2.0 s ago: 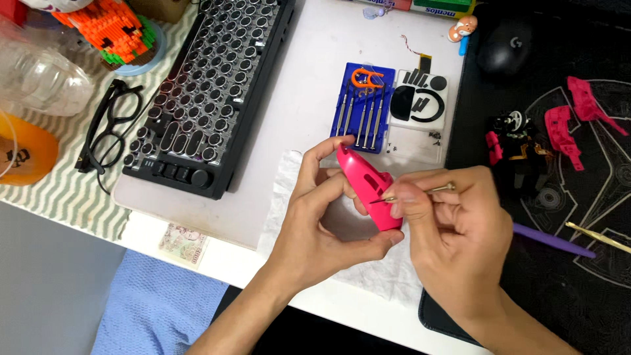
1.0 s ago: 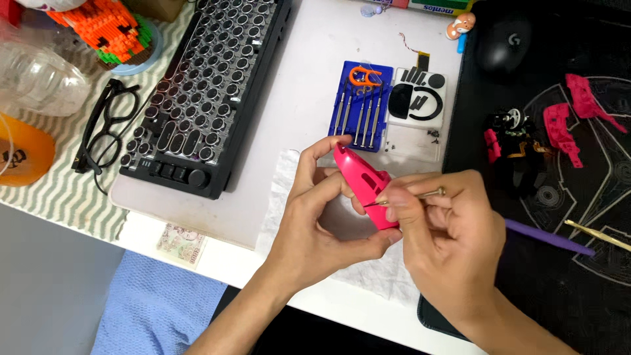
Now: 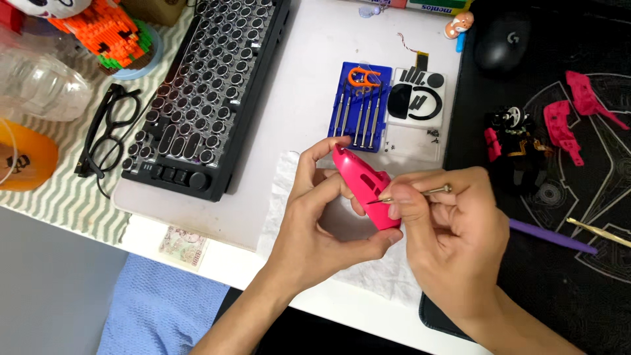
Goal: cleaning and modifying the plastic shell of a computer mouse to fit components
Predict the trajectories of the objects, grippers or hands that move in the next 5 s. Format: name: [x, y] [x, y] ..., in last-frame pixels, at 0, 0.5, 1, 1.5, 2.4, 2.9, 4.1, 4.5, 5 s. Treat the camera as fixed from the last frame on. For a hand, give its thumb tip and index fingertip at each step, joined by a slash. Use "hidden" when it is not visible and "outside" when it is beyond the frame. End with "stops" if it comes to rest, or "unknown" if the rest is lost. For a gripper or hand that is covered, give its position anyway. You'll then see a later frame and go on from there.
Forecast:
small metal precision screwdriver: [412, 195] [412, 195] [410, 195] [411, 196] [415, 197] [414, 198] [409, 199] [413, 197] [504, 162]
left hand: [395, 238]/[376, 205] [395, 237]/[376, 204] [395, 235]/[377, 201] [395, 237]/[378, 200] [394, 238]/[376, 203] [396, 240]/[377, 202] [395, 238]/[378, 201] [394, 239]/[376, 204] [387, 223]/[370, 202]
right hand: [405, 189]/[419, 188] [405, 190]/[418, 192] [404, 191]/[418, 189] [404, 191]/[418, 192] [406, 189]/[422, 190] [406, 192]/[420, 193] [405, 195]/[421, 193] [404, 191]/[422, 190] [502, 147]/[514, 159]

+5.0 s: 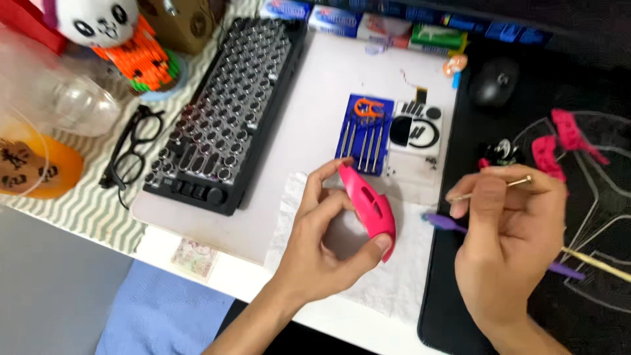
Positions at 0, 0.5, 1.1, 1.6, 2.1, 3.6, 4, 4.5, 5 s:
pink mouse shell: [370, 208] [326, 197] [336, 204] [343, 202] [343, 202] [359, 206] stops
small metal precision screwdriver: [491, 189] [475, 193] [427, 210] [402, 205] [407, 207] [375, 182] [363, 187] stops
left hand: [388, 240]/[373, 221] [370, 226]/[333, 204] [381, 233]/[336, 203] [371, 232]/[333, 213] [375, 233]/[349, 202] [377, 243]/[373, 208] [374, 243]/[371, 199] stops
right hand: [488, 176]/[499, 187] [479, 173]/[465, 160] [418, 207]/[429, 207] [357, 220]/[375, 189] [364, 221]/[376, 211] [360, 194]/[360, 177] [352, 199]/[355, 180] [353, 195]/[357, 185] [352, 196]/[357, 192]

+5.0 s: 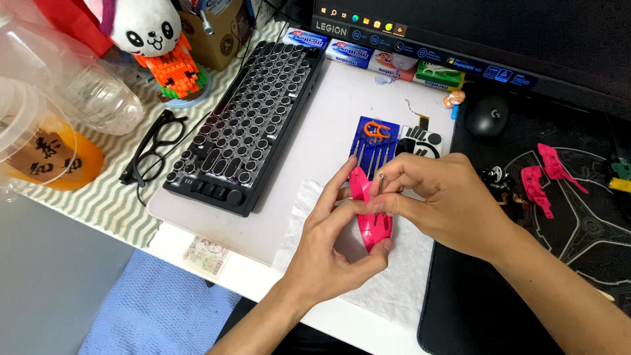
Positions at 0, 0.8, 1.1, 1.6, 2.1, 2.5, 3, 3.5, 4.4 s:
small metal precision screwdriver: [379, 196] [381, 194] [380, 201] [378, 199] [377, 200] [378, 200] [377, 200] [378, 200] [390, 180]
left hand: [383, 243]/[385, 204] [386, 243]/[387, 206] [385, 243]/[385, 207] [383, 244]/[385, 210] [384, 243]/[384, 206] [384, 244]/[385, 207] [384, 244]/[385, 213] [385, 244]/[386, 206] [381, 231]/[376, 221]
right hand: [368, 200]/[372, 197] [372, 203]/[376, 198] [369, 203]/[376, 200] [368, 203]/[372, 200] [367, 203]/[373, 200] [369, 203]/[372, 199] [365, 210]/[373, 203] [366, 205]/[375, 200] [376, 191]/[384, 182]

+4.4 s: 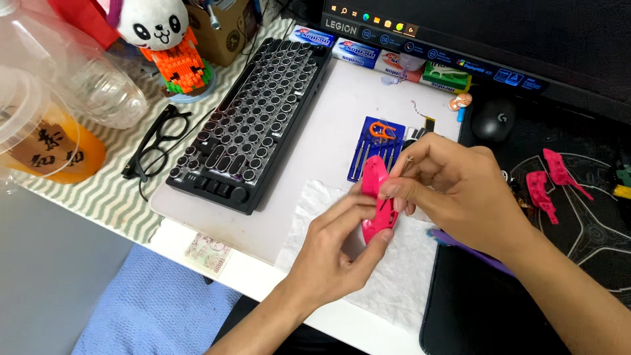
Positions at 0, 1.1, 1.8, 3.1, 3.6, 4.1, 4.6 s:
pink mouse shell: [379, 199] [386, 204] [386, 207] stops
small metal precision screwdriver: [398, 180] [408, 190] [409, 191] [405, 196] stops
left hand: [388, 232]/[382, 222] [383, 229]/[383, 232] stops
right hand: [383, 191]/[392, 183] [394, 194]/[411, 177] [394, 195]/[413, 181] [389, 198]/[406, 189] stops

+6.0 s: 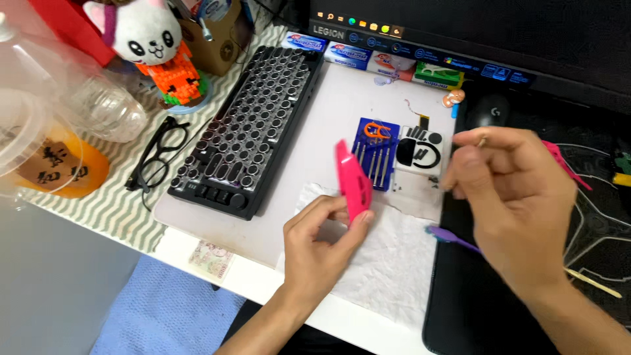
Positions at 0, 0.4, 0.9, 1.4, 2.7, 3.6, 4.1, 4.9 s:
pink mouse shell: [354, 183] [335, 190] [334, 181] [334, 178] [408, 175] [439, 171] [436, 178] [423, 181]
small metal precision screwdriver: [466, 163] [456, 168] [463, 167] [410, 229] [505, 218] [516, 218] [475, 250] [472, 246]
left hand: [374, 218]/[369, 205] [362, 214]/[352, 214] [352, 206]/[355, 208] [336, 199]/[346, 210] [439, 220]/[434, 205] [438, 192]/[471, 184] [439, 203]/[477, 191] [443, 209]/[472, 196]
right hand: [455, 156]/[456, 144] [447, 150]/[444, 139] [457, 163]/[476, 174] [406, 233]/[439, 248] [476, 209]/[471, 211] [493, 195]/[500, 194] [443, 250]/[434, 228] [431, 226]/[424, 219]

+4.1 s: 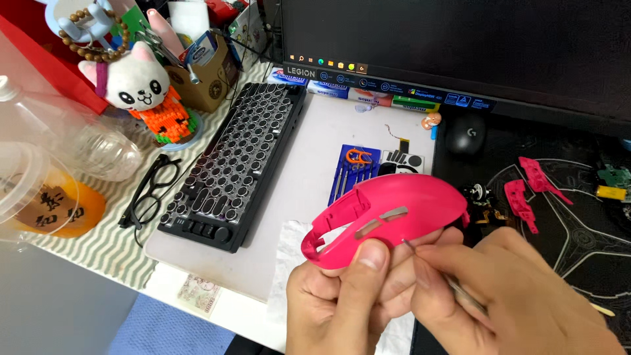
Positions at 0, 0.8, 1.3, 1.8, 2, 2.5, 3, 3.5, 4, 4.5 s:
pink mouse shell: [385, 217] [374, 219] [373, 214] [371, 215] [369, 214] [367, 214] [368, 215] [366, 215] [367, 219] [368, 221]
small metal precision screwdriver: [446, 279] [438, 277] [430, 268] [426, 265] [425, 265] [423, 263] [425, 264] [426, 267] [429, 271] [430, 272]
left hand: [383, 243]/[426, 227] [389, 248]/[425, 231] [375, 234]/[411, 226] [372, 238]/[406, 220] [373, 238]/[408, 219] [374, 237]/[406, 222] [373, 240]/[406, 222] [371, 238]/[403, 221] [376, 243]/[407, 222] [376, 246]/[408, 225]
right hand: [414, 280]/[407, 257] [397, 258]/[393, 250] [412, 248]/[408, 230] [407, 236]/[407, 235] [406, 239]/[405, 233] [403, 244]/[401, 235] [407, 240]/[405, 237] [406, 239]/[405, 234] [405, 248]/[412, 237] [408, 252]/[408, 234]

